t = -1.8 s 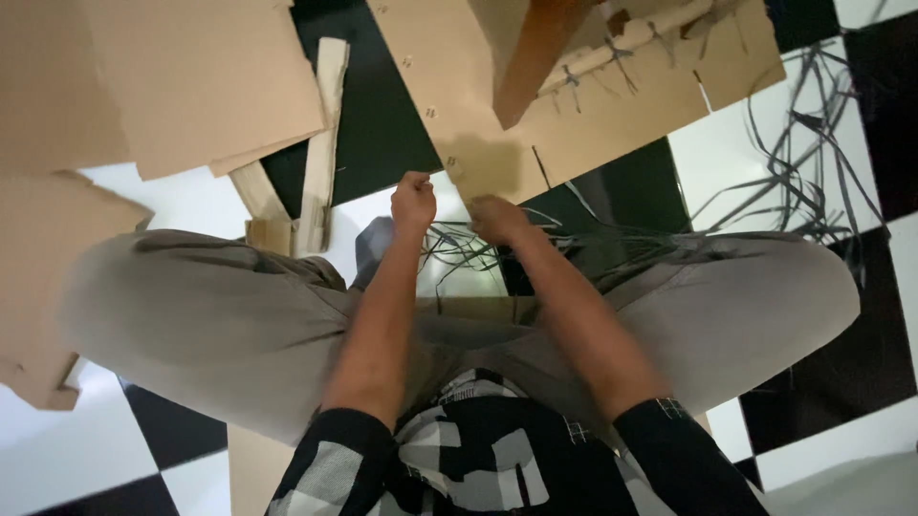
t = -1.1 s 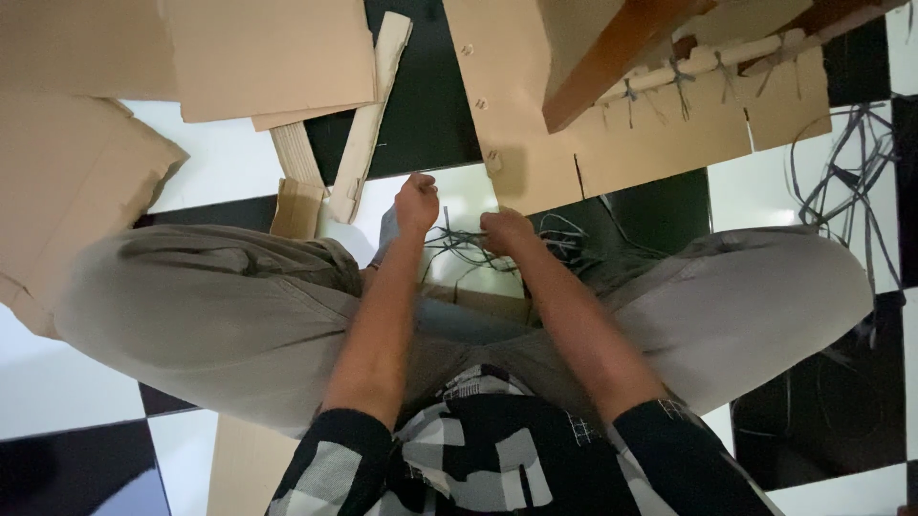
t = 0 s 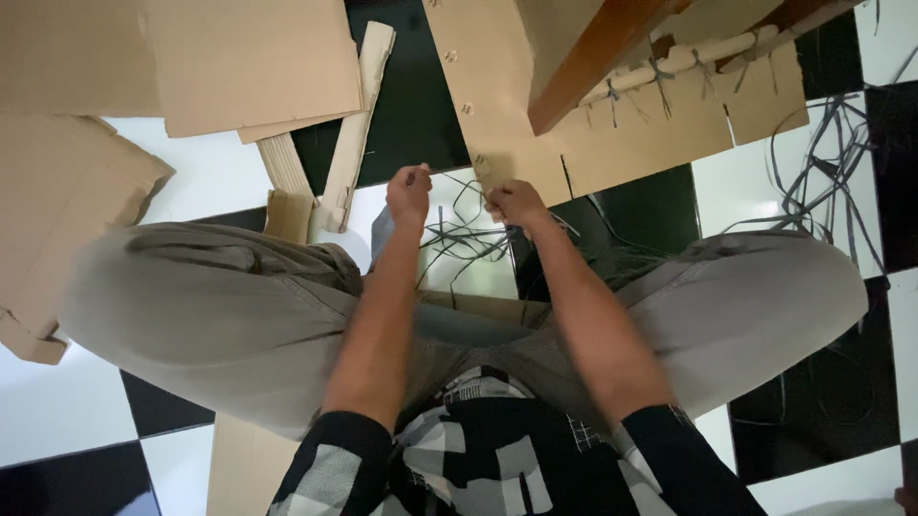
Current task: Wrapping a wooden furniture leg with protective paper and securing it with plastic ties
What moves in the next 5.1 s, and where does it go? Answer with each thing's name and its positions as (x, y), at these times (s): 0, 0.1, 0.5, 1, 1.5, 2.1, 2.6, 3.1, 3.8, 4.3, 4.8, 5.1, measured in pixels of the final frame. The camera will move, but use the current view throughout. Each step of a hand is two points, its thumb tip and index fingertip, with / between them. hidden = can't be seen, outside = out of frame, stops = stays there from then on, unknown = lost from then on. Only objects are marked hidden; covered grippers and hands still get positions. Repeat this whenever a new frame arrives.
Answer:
long strip of brown protective paper: (357, 126) (357, 126) (357, 126) (357, 126) (356, 129) (400, 80) (407, 83) (394, 79) (513, 61) (562, 93) (619, 101) (627, 92)
thin dark plastic tie: (459, 181) (453, 190) (508, 206) (509, 205) (495, 209) (478, 200) (477, 194) (486, 195) (514, 149) (556, 155) (569, 205) (578, 201)
left hand: (424, 169)/(427, 172) (411, 165)/(414, 168) (400, 152)/(403, 157) (392, 167)/(381, 158) (353, 193)/(337, 188) (409, 137)/(407, 140) (430, 153)/(424, 139) (426, 138)/(414, 131) (494, 166)/(473, 144) (531, 160)/(521, 111) (553, 124)/(565, 84) (576, 113)/(566, 70)
right hand: (491, 196)/(489, 202) (487, 211)/(488, 220) (482, 253)/(490, 265) (453, 215)/(451, 214) (461, 219)/(449, 209) (457, 211)/(457, 211) (486, 184)/(479, 192) (511, 163)/(509, 176) (492, 138)/(499, 118) (562, 142)/(553, 153) (571, 152)/(563, 148) (586, 135)/(579, 139)

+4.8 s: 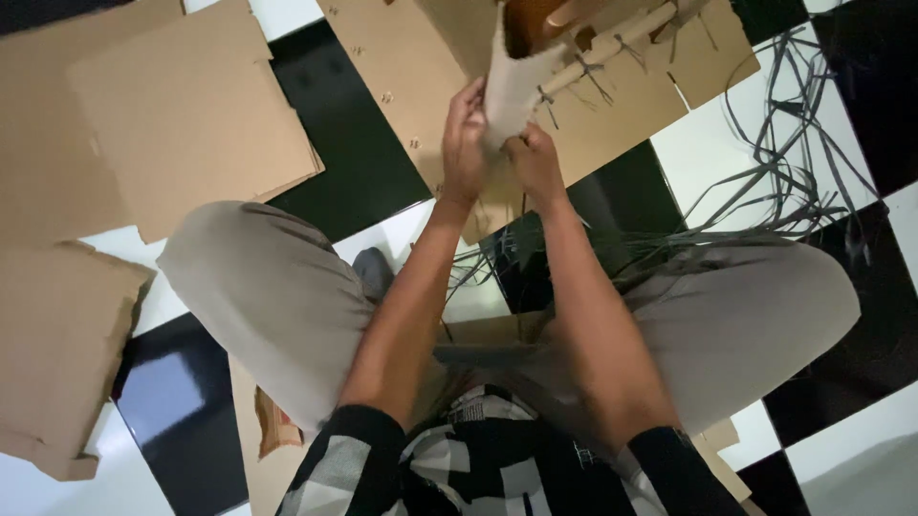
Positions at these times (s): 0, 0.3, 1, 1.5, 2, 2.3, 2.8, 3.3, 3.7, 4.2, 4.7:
long strip of brown protective paper: (512, 86) (507, 76) (508, 73) (508, 67) (509, 68) (514, 66) (512, 90) (505, 94) (503, 95) (506, 100) (511, 92)
thin dark plastic tie: (522, 193) (528, 188) hidden hidden (520, 183) (556, 116) (554, 140) (542, 145) (537, 141) (543, 142) (548, 129)
left hand: (479, 123)/(482, 82) (492, 107)/(473, 70) (497, 100)/(485, 59) (532, 95)/(503, 45) (539, 96)/(513, 44) (536, 95)/(518, 54) (482, 47)/(484, 32) (486, 39)/(509, 42) (486, 45)/(507, 45) (488, 47)/(486, 53) (458, 47)/(462, 42)
right hand: (510, 143)/(501, 142) (517, 124)/(513, 130) (520, 123)/(530, 90) (515, 131)/(517, 105) (568, 123)/(557, 109) (580, 53)/(574, 58) (555, 71)/(550, 65) (537, 53)/(537, 63) (545, 42)/(536, 61) (565, 58)/(551, 55) (558, 82)/(547, 84)

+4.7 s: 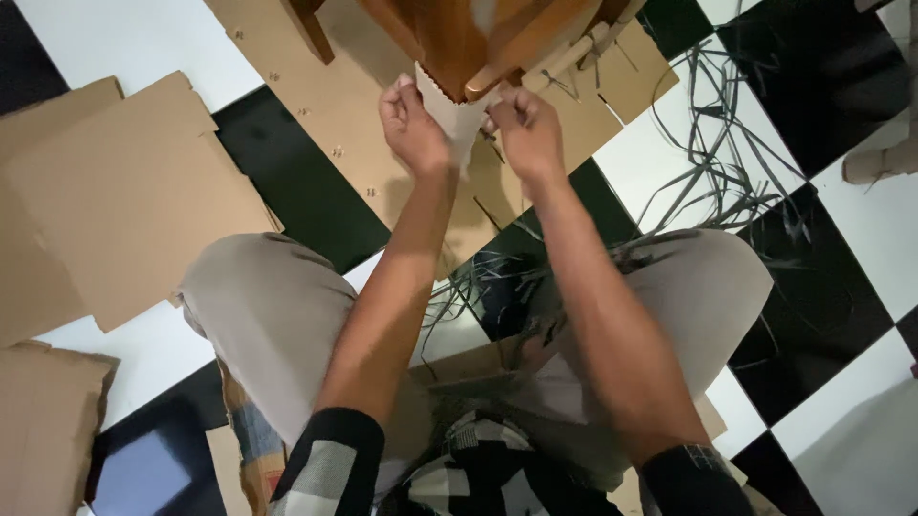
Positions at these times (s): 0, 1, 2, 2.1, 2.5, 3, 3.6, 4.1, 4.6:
thin dark plastic tie: (498, 151) (472, 112) (453, 126) (454, 128) (457, 129) (456, 136) stops
left hand: (405, 87)/(408, 82) (412, 125)/(412, 119) (451, 138)/(451, 134) (450, 139)/(451, 136) (454, 144)/(457, 141) (454, 148)/(454, 147) (457, 159)/(457, 153) (460, 168)/(464, 167) (441, 162)/(452, 151)
right hand: (499, 108)/(489, 111) (450, 124)/(469, 110) (465, 152)/(460, 147) (471, 148)/(465, 139) (507, 130)/(501, 138) (466, 153)/(461, 140) (454, 188)/(440, 184) (453, 148)/(465, 152) (462, 146)/(460, 149)

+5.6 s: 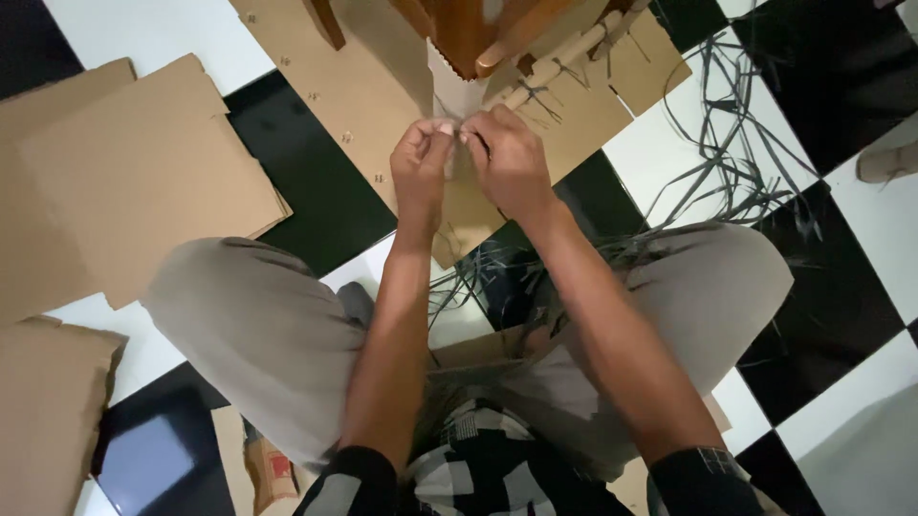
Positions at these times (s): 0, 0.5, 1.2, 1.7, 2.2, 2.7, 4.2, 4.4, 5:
left hand: (449, 122)/(451, 125) (456, 122)/(457, 132) (441, 112)/(455, 117) (470, 150)/(465, 131) (449, 129)/(444, 131) (433, 119)/(435, 117) (472, 151)/(472, 150) (480, 164)/(480, 156) (466, 159)/(465, 143)
right hand: (467, 129)/(466, 138) (474, 133)/(471, 135) (472, 129)/(467, 126) (479, 131)/(470, 136) (487, 133)/(485, 135) (491, 128)/(488, 132) (473, 137)/(481, 144) (474, 142)/(474, 152) (482, 131)/(481, 142)

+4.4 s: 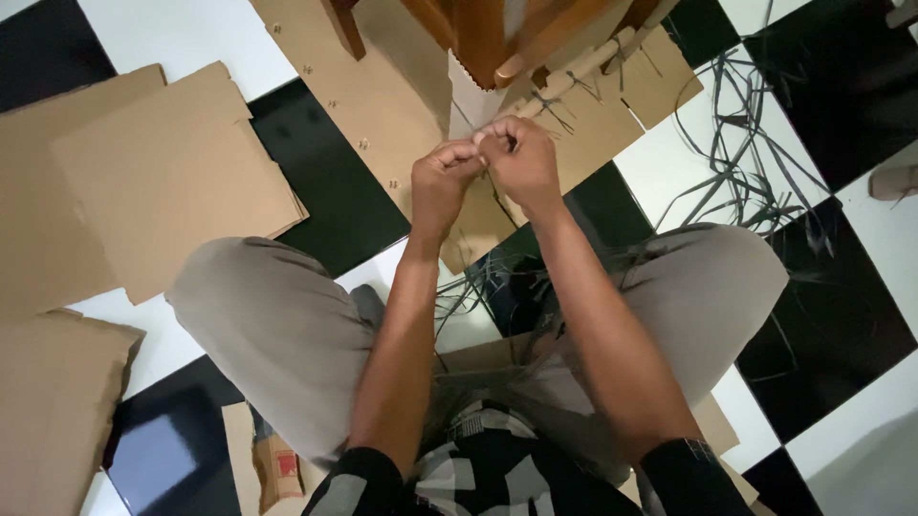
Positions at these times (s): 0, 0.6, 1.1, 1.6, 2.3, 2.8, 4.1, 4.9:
left hand: (487, 164)/(487, 156) (474, 159)/(473, 143) (466, 160)/(469, 145) (462, 157)/(466, 139) (464, 138)/(468, 128) (462, 138)/(467, 132) (465, 145)/(465, 131) (450, 133)/(453, 126)
right hand: (482, 142)/(482, 152) (490, 131)/(488, 142) (478, 141)/(473, 146) (482, 144)/(476, 146) (477, 133)/(472, 129) (477, 132)/(472, 130) (480, 137)/(473, 138) (484, 138)/(483, 137)

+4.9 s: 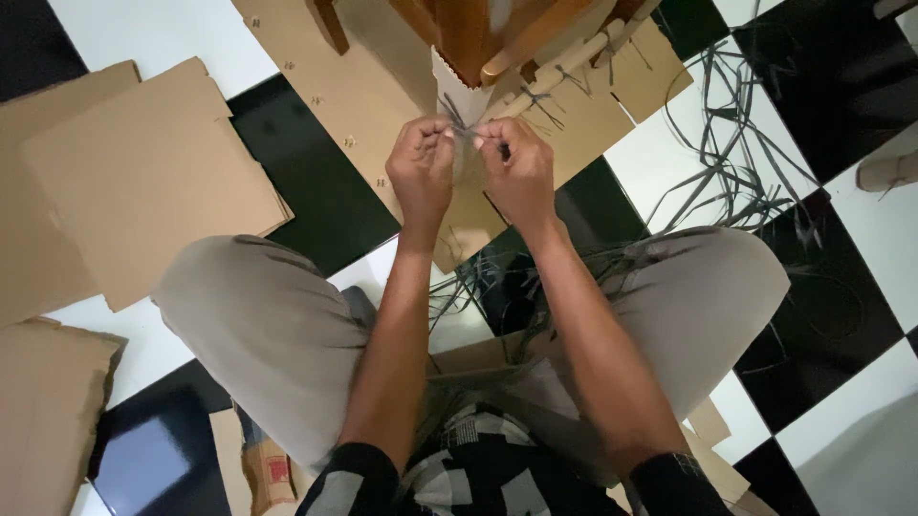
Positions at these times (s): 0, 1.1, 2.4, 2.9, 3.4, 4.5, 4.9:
thin dark plastic tie: (463, 130) (470, 125) (476, 92) stops
thin dark plastic tie: hidden hidden (446, 225) (440, 228) (432, 211) (425, 180) (437, 175)
left hand: (446, 133)/(449, 126) (445, 111)/(450, 118) (420, 230)/(419, 228) (407, 236)/(409, 234) (395, 234)/(396, 231) (441, 205)/(440, 205) (446, 190)/(445, 193)
right hand: (480, 137)/(479, 136) (497, 135)/(501, 149) (468, 248)/(465, 247) (464, 262)/(466, 246) (450, 269)/(447, 259) (460, 219)/(464, 218) (475, 231)/(474, 232)

